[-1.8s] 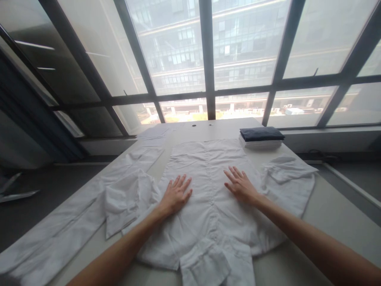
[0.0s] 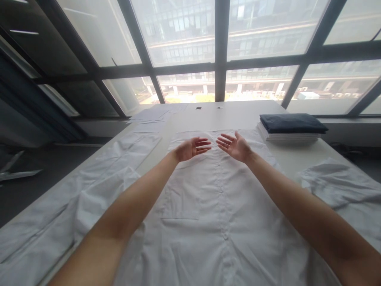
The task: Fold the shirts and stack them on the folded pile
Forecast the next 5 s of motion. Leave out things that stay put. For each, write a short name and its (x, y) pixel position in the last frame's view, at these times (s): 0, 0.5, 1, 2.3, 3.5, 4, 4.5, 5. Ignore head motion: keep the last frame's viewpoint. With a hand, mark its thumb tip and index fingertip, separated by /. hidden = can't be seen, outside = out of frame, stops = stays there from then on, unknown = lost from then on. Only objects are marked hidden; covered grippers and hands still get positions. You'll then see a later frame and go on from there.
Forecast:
white button-up shirt: (224, 211) (224, 211) (224, 211) (224, 211) (224, 216) (220, 191) stops
left hand: (201, 138)/(206, 138) (192, 130)/(194, 127) (211, 130)/(211, 128) (219, 149)/(217, 141) (190, 218)/(194, 197) (195, 193)/(196, 176) (218, 217)/(222, 194) (217, 218)/(223, 196)
right hand: (235, 132)/(223, 134) (251, 123)/(241, 123) (231, 128)/(220, 132) unknown

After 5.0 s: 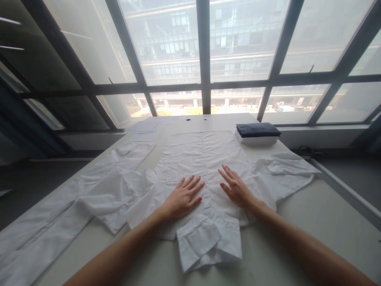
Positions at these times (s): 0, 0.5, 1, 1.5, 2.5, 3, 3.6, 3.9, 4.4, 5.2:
right hand: (222, 184)/(218, 171) (223, 189)/(217, 178) (223, 189)/(218, 178) (223, 189)/(217, 178) (278, 172)/(276, 166) (286, 140)/(284, 142) (223, 180)/(217, 179) (255, 151)/(251, 153) (258, 156)/(250, 156) (248, 162)/(246, 156)

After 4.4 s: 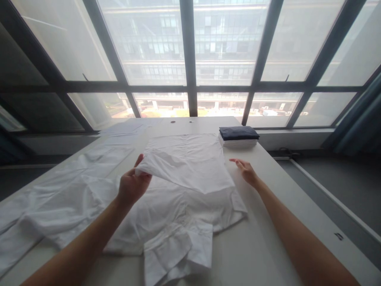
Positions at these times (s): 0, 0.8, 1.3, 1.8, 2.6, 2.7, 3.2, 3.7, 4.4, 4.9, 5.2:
right hand: (236, 160)/(229, 160) (228, 166)/(226, 160) (227, 169)/(227, 164) (230, 171)/(227, 164) (220, 187)/(219, 175) (224, 186)/(223, 175) (222, 179)/(223, 168) stops

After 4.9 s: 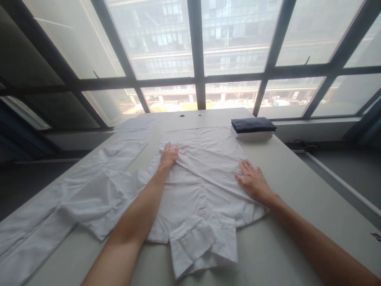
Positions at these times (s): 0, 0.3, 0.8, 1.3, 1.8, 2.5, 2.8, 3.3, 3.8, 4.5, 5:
right hand: (238, 175)/(240, 163) (238, 175)/(239, 163) (238, 174)/(239, 163) (257, 161)/(253, 156) (243, 158)/(244, 159) (247, 156)/(246, 157) (262, 146)/(252, 146) (257, 149)/(242, 150) (247, 151)/(232, 154) (252, 153)/(245, 155) (267, 150)/(260, 148)

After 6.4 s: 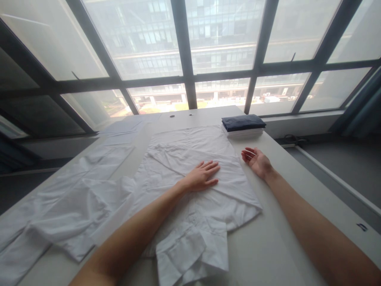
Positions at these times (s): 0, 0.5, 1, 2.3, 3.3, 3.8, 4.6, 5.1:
right hand: (253, 149)/(249, 147) (252, 148)/(247, 147) (233, 175)/(228, 184) (247, 152)/(245, 148) (241, 156)/(238, 155) (249, 155)/(245, 155) stops

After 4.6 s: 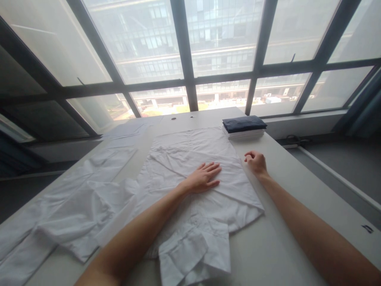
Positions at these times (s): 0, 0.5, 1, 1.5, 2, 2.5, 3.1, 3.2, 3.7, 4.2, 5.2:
right hand: (248, 157)/(244, 157) (248, 157)/(244, 156) (245, 152)/(240, 157) (244, 153)/(240, 157) (243, 154)/(239, 160) (240, 154)/(236, 156) (240, 154)/(236, 154) (236, 157)/(231, 155) (225, 170)/(221, 163) (231, 161)/(229, 150) (226, 168)/(221, 165)

